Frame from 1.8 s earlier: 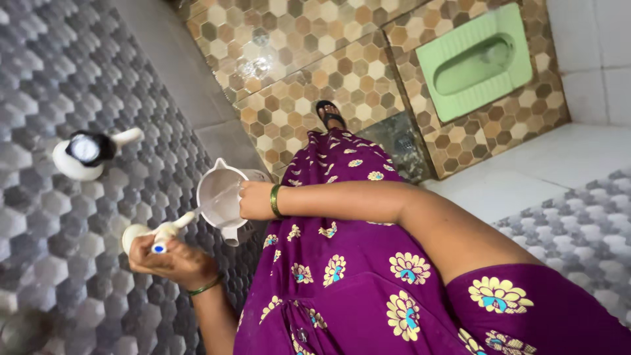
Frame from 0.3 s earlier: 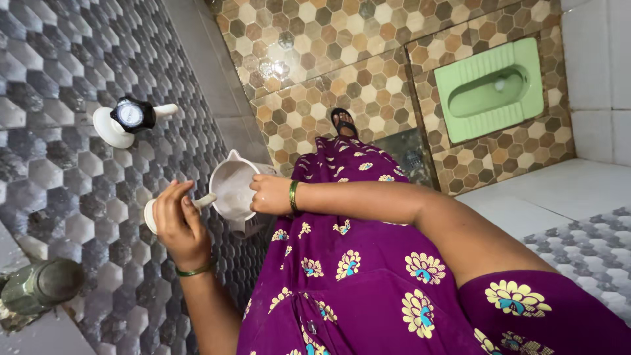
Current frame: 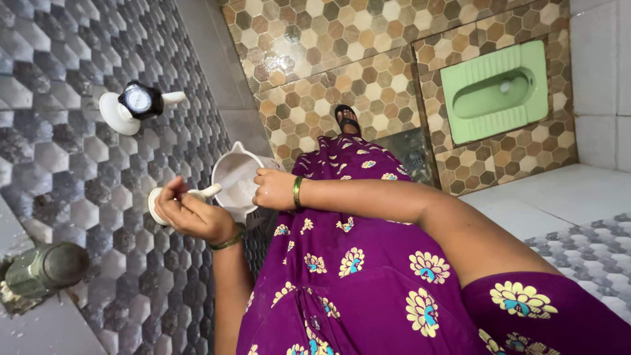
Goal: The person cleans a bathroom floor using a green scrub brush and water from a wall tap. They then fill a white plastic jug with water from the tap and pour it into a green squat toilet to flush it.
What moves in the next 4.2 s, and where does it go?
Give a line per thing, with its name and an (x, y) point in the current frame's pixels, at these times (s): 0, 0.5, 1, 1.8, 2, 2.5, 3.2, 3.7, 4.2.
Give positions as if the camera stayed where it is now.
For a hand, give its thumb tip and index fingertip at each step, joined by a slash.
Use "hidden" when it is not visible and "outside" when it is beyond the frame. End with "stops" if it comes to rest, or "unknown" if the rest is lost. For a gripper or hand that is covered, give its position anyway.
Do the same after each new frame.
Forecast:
white plastic jug: (241, 182) (242, 176) (242, 186) (247, 182) (247, 181) (248, 177) (445, 31) (299, 125) (242, 174)
left hand: (182, 195)/(176, 180) (206, 203)/(180, 200) (198, 196)/(185, 194) (194, 193)/(191, 193) (194, 194)/(190, 192) (194, 192)/(189, 189) (187, 194)/(190, 186) (187, 195)/(192, 195) (190, 194)/(191, 193)
right hand: (264, 204)/(266, 201) (266, 198)/(266, 197) (266, 205)/(265, 203) (271, 203)/(271, 201) (271, 202)/(271, 200) (270, 201)/(272, 197) (482, 27)/(483, 18) (318, 141)/(317, 142) (268, 189)/(274, 186)

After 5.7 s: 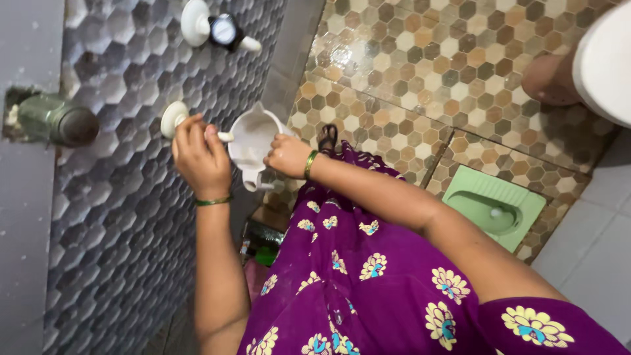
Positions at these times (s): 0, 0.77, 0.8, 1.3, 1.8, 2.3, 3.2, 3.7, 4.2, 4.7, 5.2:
white plastic jug: (255, 143) (255, 133) (255, 133) (262, 140) (267, 138) (333, 141) (405, 135) (365, 141) (268, 145) (267, 139) (265, 138)
left hand: (210, 126)/(208, 126) (211, 127)/(210, 130) (211, 126)/(210, 130) (210, 128)/(209, 131) (209, 127)/(207, 127) (209, 126)/(207, 128) (209, 127)/(208, 129) (209, 128)/(207, 128) (222, 131)/(204, 123) (217, 131)/(208, 124) (224, 143)/(221, 132)
right hand: (276, 167)/(276, 163) (277, 153)/(278, 150) (277, 153)/(279, 150) (285, 159)/(287, 155) (288, 161)/(292, 155) (355, 158)/(350, 159) (411, 161)/(411, 160) (384, 162)/(377, 163) (289, 166)/(286, 163) (280, 169)/(279, 166) (274, 167)/(272, 164)

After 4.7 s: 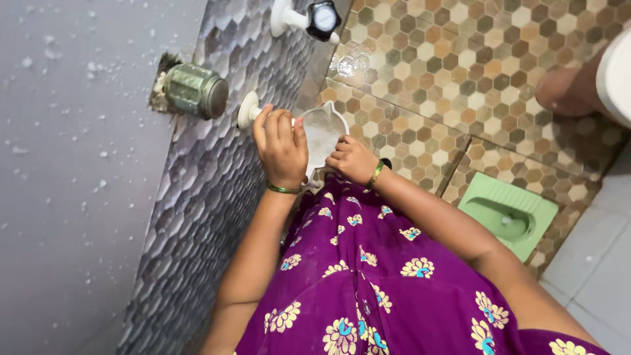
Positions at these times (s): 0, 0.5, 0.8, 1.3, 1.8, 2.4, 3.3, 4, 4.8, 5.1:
white plastic jug: (321, 136) (322, 134) (322, 133) (471, 34) (358, 120) (316, 125) (314, 138) (315, 139) stops
cream tap handle with blue dot: (287, 122) (286, 130) (281, 133) (275, 136) (275, 134) (278, 131) (285, 125) (282, 128) (279, 127) (290, 130)
left hand: (299, 121)/(289, 113) (299, 134)/(300, 122) (288, 137)/(289, 117) (269, 114)/(280, 124) (283, 143)/(265, 123) (267, 135)/(282, 120) (294, 125)/(309, 111) (302, 129)/(285, 118) (269, 117)/(271, 104) (312, 129)/(296, 121)
right hand: (333, 166)/(332, 163) (330, 163)/(328, 160) (333, 164)/(329, 160) (515, 41)/(523, 46) (352, 141)/(352, 137) (327, 156)/(328, 156) (323, 168)/(324, 169) stops

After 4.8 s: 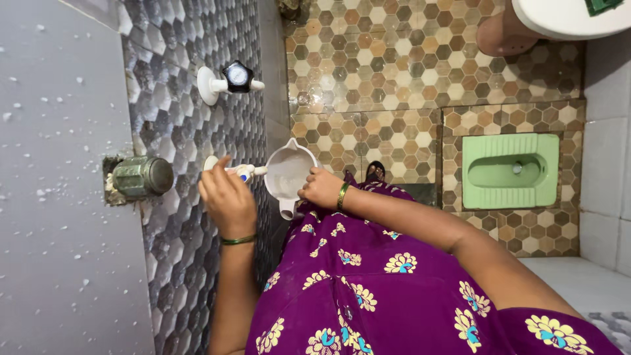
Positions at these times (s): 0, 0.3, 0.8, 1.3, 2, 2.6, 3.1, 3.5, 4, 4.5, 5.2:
white plastic jug: (291, 175) (292, 175) (295, 173) (294, 172) (294, 168) (291, 160) (289, 163) (312, 155) (475, 93) (467, 119) (453, 147)
left hand: (229, 171)/(227, 160) (269, 165)/(253, 164) (264, 166)/(261, 169) (254, 183)/(261, 160) (252, 183)/(240, 174) (239, 153)/(254, 161) (245, 181)/(240, 170) (237, 160)/(249, 163) (251, 179)/(238, 166) (246, 180)/(234, 168) (237, 178)/(241, 169)
right hand: (307, 196)/(309, 196) (308, 197)/(308, 196) (311, 196)/(311, 195) (309, 197)/(309, 192) (313, 189)/(308, 187) (311, 184)/(309, 182) (308, 186)/(306, 184) (326, 179)/(321, 177) (496, 95)/(503, 88) (461, 130)/(471, 123) (453, 158)/(458, 153)

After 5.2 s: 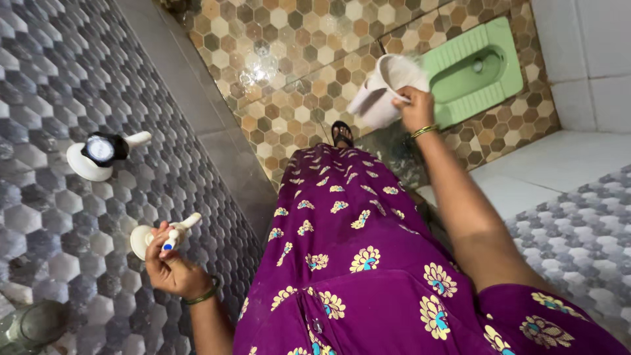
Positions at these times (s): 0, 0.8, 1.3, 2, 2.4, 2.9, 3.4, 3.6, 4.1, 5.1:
white plastic jug: (388, 92) (442, 204) (498, 119) (448, 64) (280, 9) (210, 158) (221, 191) (212, 188) (236, 198) (230, 193)
cream tap handle with blue dot: (171, 243) (171, 236) (166, 238) (170, 249) (167, 241) (173, 245) (187, 238) (184, 234) (178, 223) hidden
left hand: (160, 250)/(165, 233) (183, 224)/(176, 229) (170, 232)/(173, 239) (168, 245)/(162, 250) (173, 240)/(158, 241) (172, 235)/(171, 247) (177, 256)/(171, 238) (181, 250)/(178, 249) (169, 248)/(175, 229) (162, 250)/(171, 247)
right hand: (393, 103)/(397, 96) (447, 196)/(448, 186) (505, 96)/(514, 90) (444, 70)/(445, 55) (309, 36)/(309, 37) (233, 141)/(231, 141) (224, 162)/(226, 168) (214, 156)/(220, 164) (219, 165)/(221, 173) (212, 167)/(206, 183)

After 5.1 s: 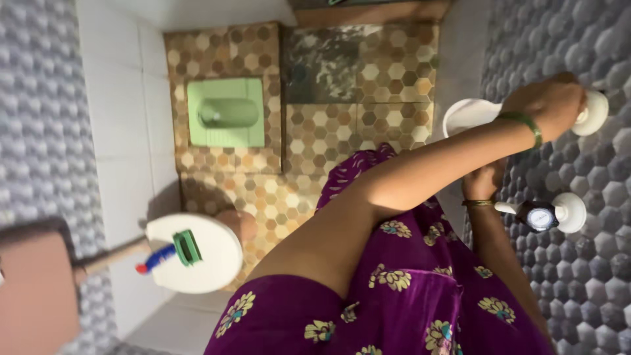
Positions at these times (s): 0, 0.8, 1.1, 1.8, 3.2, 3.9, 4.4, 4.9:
white plastic jug: (468, 120) (472, 115) (465, 116) (468, 111) (460, 111) (483, 131) (479, 126) (464, 133)
cream tap handle with blue dot: hidden (565, 114) (566, 116) hidden (565, 102) (574, 95) (564, 102) (555, 109)
left hand: (575, 102)/(567, 99) (561, 109)/(580, 86) (551, 108)/(593, 91) (588, 106)/(586, 93) (556, 118)/(542, 112) (564, 117)/(551, 109) (542, 112)/(535, 110) (536, 86)/(594, 89)
right hand: (467, 152)/(484, 141) (470, 142)/(479, 131) (474, 141)/(478, 133) (473, 145)/(476, 137) (463, 145)/(463, 142) (471, 146)/(471, 141) (468, 143)/(470, 140) (460, 158)/(458, 151)

